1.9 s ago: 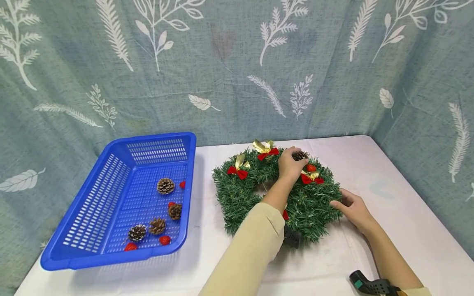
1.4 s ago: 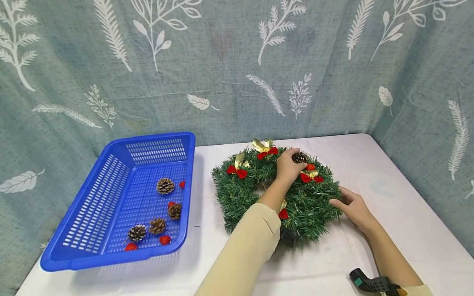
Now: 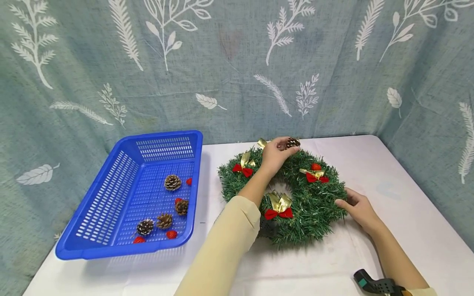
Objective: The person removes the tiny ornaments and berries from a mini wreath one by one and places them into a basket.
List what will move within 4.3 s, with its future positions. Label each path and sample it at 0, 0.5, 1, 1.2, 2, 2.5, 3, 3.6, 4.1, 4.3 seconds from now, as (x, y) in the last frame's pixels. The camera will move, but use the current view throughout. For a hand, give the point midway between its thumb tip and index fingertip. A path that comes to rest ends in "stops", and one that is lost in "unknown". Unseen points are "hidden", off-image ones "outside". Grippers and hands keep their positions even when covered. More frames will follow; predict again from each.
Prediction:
small brown pine cone: (290, 143) (278, 139) (263, 131) (255, 128) (232, 124) (210, 120) (195, 124) (174, 140) (159, 154) (156, 159)
left hand: (285, 142) (272, 138) (257, 130) (249, 128) (225, 124) (202, 121) (187, 124) (167, 140) (154, 155) (152, 161)

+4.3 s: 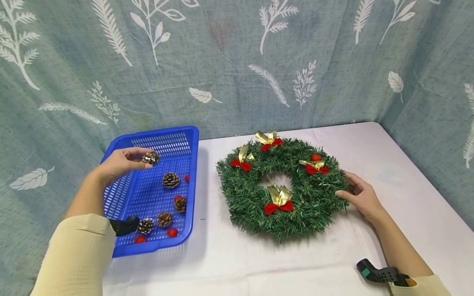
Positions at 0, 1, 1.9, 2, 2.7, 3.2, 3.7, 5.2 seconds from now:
small brown pine cone: (150, 159) (153, 174) (157, 171) stops
left hand: (147, 160) (147, 173) (145, 155) (145, 152) (158, 130) (182, 110) (219, 106) (293, 119)

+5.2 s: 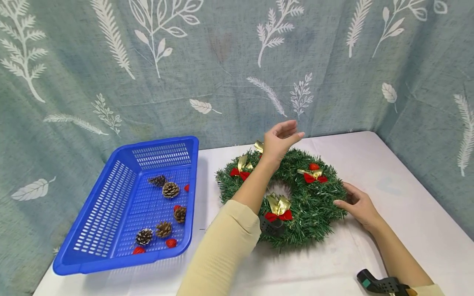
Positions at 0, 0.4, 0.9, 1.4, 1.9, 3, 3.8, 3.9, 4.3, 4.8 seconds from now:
small red berry ornament: (314, 167) (314, 167) (314, 167) (314, 167) (314, 166) (310, 166) (307, 163) (307, 162) (310, 163) (303, 167)
left hand: (290, 128) (295, 140) (304, 148) (308, 158) (306, 162) (303, 163) (302, 161) (301, 160) (303, 161) (298, 165)

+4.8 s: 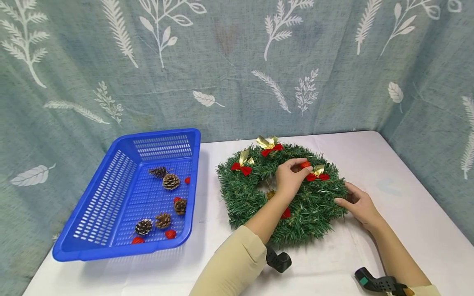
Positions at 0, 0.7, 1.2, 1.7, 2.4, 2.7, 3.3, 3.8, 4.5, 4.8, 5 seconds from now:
small red berry ornament: (305, 164) (297, 168) (293, 173) (281, 173) (254, 167) (238, 164) (204, 156) (181, 154) (141, 147) (139, 151) (139, 159)
left hand: (301, 163) (292, 168) (288, 173) (276, 173) (249, 167) (232, 163) (200, 157) (177, 153) (139, 148) (136, 152) (134, 160)

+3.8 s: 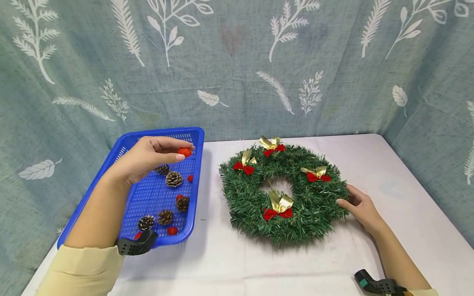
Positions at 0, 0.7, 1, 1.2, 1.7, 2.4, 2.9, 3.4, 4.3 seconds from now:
small red berry ornament: (185, 152) (146, 144) (144, 148) (144, 156) (147, 168) (150, 183) (150, 187) stops
left hand: (181, 151) (143, 145) (141, 150) (138, 157) unknown

